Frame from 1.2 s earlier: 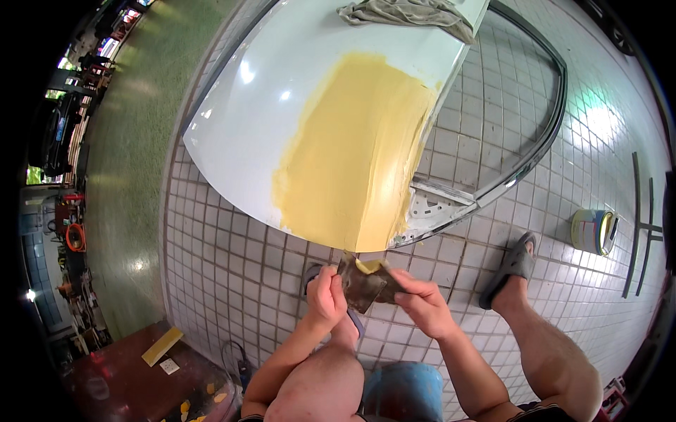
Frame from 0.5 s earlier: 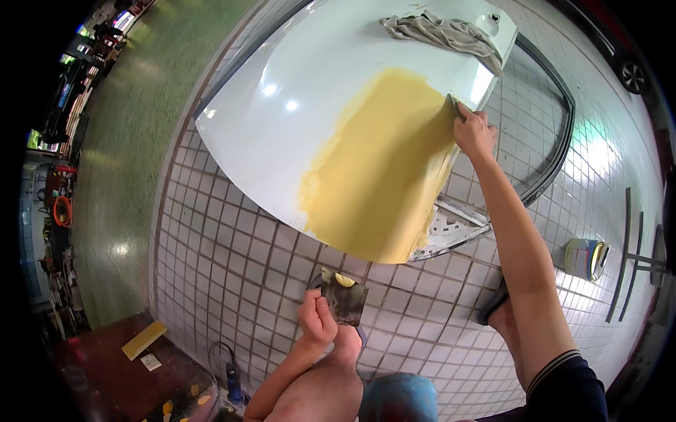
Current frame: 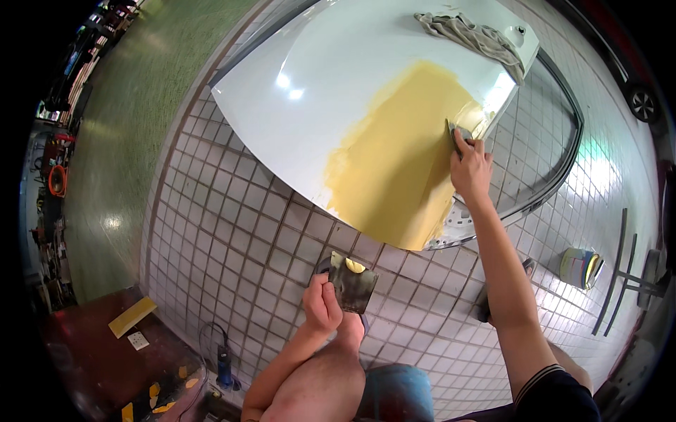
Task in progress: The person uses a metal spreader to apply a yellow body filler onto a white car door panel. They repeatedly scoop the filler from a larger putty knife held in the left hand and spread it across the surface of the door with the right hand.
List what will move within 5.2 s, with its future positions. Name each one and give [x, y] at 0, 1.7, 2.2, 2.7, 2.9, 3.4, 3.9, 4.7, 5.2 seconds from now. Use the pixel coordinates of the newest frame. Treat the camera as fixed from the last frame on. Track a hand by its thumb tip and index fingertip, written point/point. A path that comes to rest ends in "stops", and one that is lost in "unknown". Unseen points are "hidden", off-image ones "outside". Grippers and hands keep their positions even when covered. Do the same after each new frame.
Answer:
wide metal putty knife: [352, 283] [388, 287] [375, 284] [357, 286] [356, 287] [357, 286] [362, 284] [360, 283] [384, 289]
rectangular metal spreader: [457, 135] [420, 280] [500, 127] [483, 122] [479, 130] [468, 158] [449, 203] [411, 284] [416, 284]
left hand: [327, 284]/[330, 282] [364, 276]/[367, 274] [346, 283]/[348, 279] [332, 286]/[334, 284] [331, 286]/[333, 283] [330, 287]/[334, 282] [335, 286]/[338, 280] [334, 286]/[337, 283] [362, 281]/[363, 278]
right hand: [458, 155]/[459, 133] [425, 306]/[413, 280] [497, 145]/[500, 129] [484, 134]/[487, 118] [478, 143]/[480, 125] [465, 174]/[464, 152] [443, 225]/[443, 200] [407, 309]/[408, 283] [429, 307]/[414, 285]

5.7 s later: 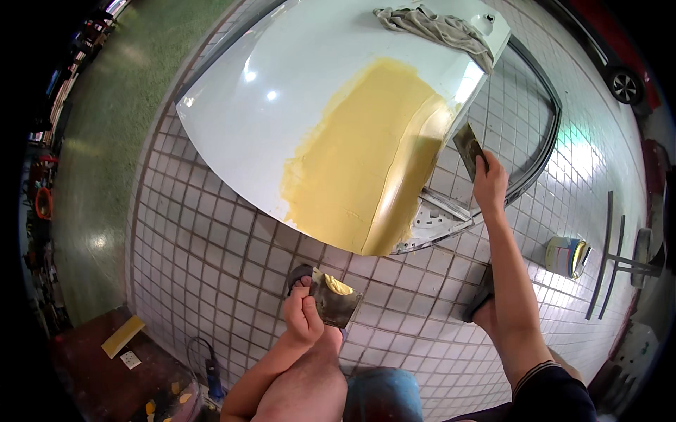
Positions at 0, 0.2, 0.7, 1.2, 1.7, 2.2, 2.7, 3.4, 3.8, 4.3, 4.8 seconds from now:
wide metal putty knife: [335, 300] [334, 300] [333, 299] [332, 299] [334, 298] [336, 296] [357, 301] [339, 302] [334, 304] [331, 305] [327, 302]
rectangular metal spreader: [469, 149] [460, 148] [432, 193] [423, 219] [410, 236] [403, 269] [400, 302] [424, 239] [421, 239] [415, 241] [412, 251]
left hand: [309, 299]/[312, 293] [306, 299]/[310, 293] [305, 300]/[308, 294] [305, 299]/[309, 293] [308, 299]/[311, 294] [311, 297]/[312, 292] [336, 292]/[337, 291] [315, 300]/[316, 298] [310, 303]/[312, 300] [305, 304]/[308, 299] [301, 300]/[304, 297]
right hand: [480, 160]/[479, 155] [473, 156]/[472, 150] [446, 208]/[442, 196] [441, 236]/[432, 223] [433, 256]/[423, 243] [428, 279]/[419, 271] [400, 311]/[404, 303] [428, 245]/[432, 242] [424, 247]/[427, 246] [419, 249]/[421, 250] [421, 263]/[420, 258]

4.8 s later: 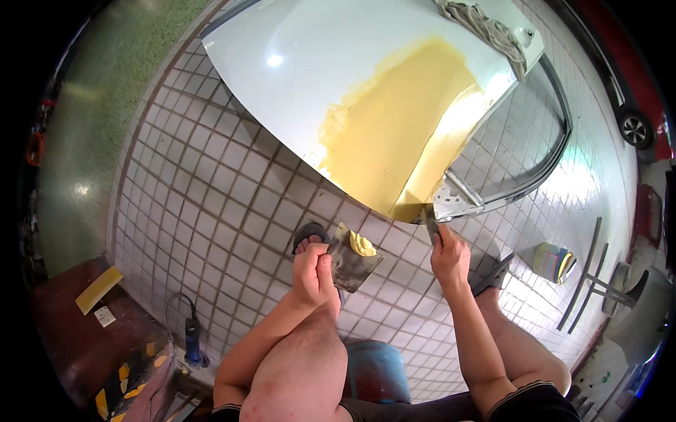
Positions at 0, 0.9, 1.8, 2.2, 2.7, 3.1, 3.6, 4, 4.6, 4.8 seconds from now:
wide metal putty knife: [354, 260] [373, 273] hidden outside [457, 394] [433, 420] [452, 417] [492, 388] [460, 356] [400, 390]
rectangular metal spreader: [431, 224] [434, 273] [431, 347] [466, 279] [406, 335] [423, 336] [447, 324] [511, 305] [506, 289] [470, 272]
left hand: [326, 255]/[329, 252] [356, 258]/[354, 257] unknown
right hand: [438, 237]/[438, 232] [418, 291]/[425, 277] [459, 350]/[463, 327] [477, 295]/[479, 258] [422, 340]/[408, 320] [431, 349]/[427, 326] [456, 332]/[450, 318] [516, 314]/[514, 300] [506, 301]/[500, 284] [484, 280]/[476, 258]

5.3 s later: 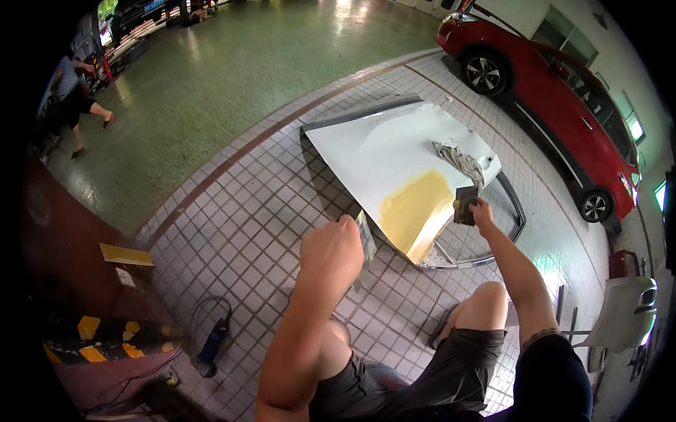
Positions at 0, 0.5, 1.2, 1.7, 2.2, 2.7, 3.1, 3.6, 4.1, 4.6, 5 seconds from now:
wide metal putty knife: [364, 245] [319, 237] [354, 231] [353, 235] [361, 243] [352, 261] [352, 271] [349, 282] [363, 274] [367, 243] [371, 237]
rectangular metal spreader: [466, 206] [449, 170] [436, 171] [431, 179] [416, 187] [404, 195] [395, 205] [382, 217] [408, 197] [439, 171] [436, 181]
left hand: [352, 234]/[345, 240] [314, 235]/[311, 237] [354, 229]/[350, 231] [354, 235]/[350, 236] [359, 241]/[355, 242] [347, 255]/[344, 255] [344, 266]/[342, 267] [339, 276]/[336, 277] [356, 268]/[352, 270] [364, 240]/[360, 241] [366, 234]/[361, 235]
right hand: [469, 209]/[470, 201] [453, 170]/[453, 166] [441, 174]/[440, 171] [435, 181]/[432, 177] [424, 192]/[419, 186] [411, 203]/[407, 195] [401, 215]/[398, 206] [387, 230]/[386, 218] [415, 206]/[413, 200] [446, 173]/[446, 171] [442, 183]/[440, 180]

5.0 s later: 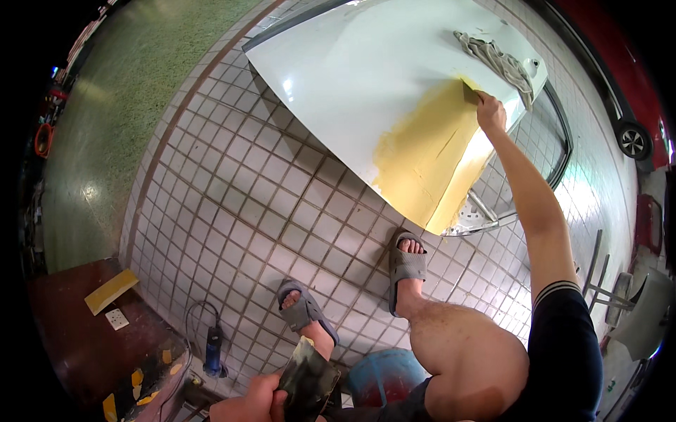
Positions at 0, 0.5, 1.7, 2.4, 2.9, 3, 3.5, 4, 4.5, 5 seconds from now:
wide metal putty knife: [308, 380] [297, 393] [301, 387] [310, 382] [320, 381] [323, 379] [316, 381] [378, 385] [494, 421] outside
rectangular metal spreader: [471, 94] [433, 124] [432, 149] [448, 154] [457, 128] [450, 122] [469, 156] [559, 179] [619, 361] [538, 402]
left hand: [289, 390]/[287, 374] [293, 405]/[290, 383] [299, 392]/[299, 373] [302, 395]/[302, 376] [299, 392]/[299, 379] [297, 389]/[297, 378] [291, 390]/[290, 384] [333, 392]/[329, 378] outside outside
right hand: [482, 98]/[477, 91] [446, 139]/[442, 127] [450, 151]/[441, 143] [461, 162]/[447, 158] [472, 135]/[460, 127] [465, 129]/[454, 121] [482, 158]/[470, 153] [565, 198]/[568, 191] [585, 390]/[617, 357] [525, 407]/[528, 404]

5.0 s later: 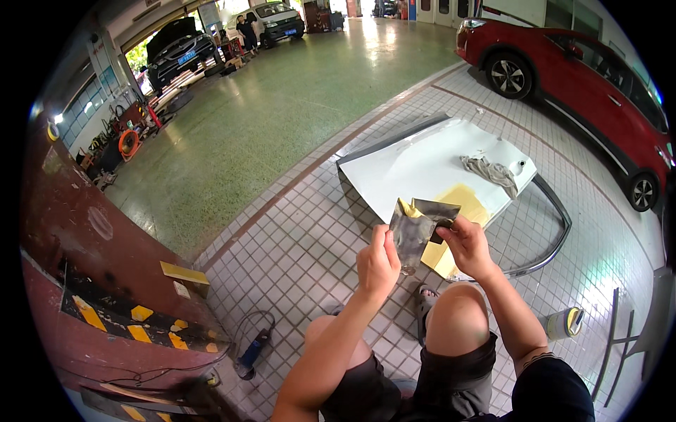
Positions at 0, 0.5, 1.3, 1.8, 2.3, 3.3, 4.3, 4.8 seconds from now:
wide metal putty knife: [410, 235] [347, 213] [371, 212] [393, 222] [394, 253] [387, 234] [381, 238] [378, 238]
rectangular metal spreader: [436, 217] [398, 263] [406, 218] [414, 214] [430, 202] [469, 181] [472, 182] [465, 190]
left hand: [391, 235]/[390, 231] [335, 216]/[334, 211] [358, 217]/[355, 210] [388, 231]/[386, 224] [383, 244]/[381, 243] [392, 238]/[393, 236] [385, 241]/[385, 238] [375, 243]/[377, 233]
right hand: [442, 232]/[436, 222] [419, 273]/[417, 266] [411, 220]/[409, 213] [420, 216]/[416, 212] [439, 205]/[437, 199] [475, 181]/[474, 179] [476, 182]/[474, 180] [470, 192]/[466, 187]

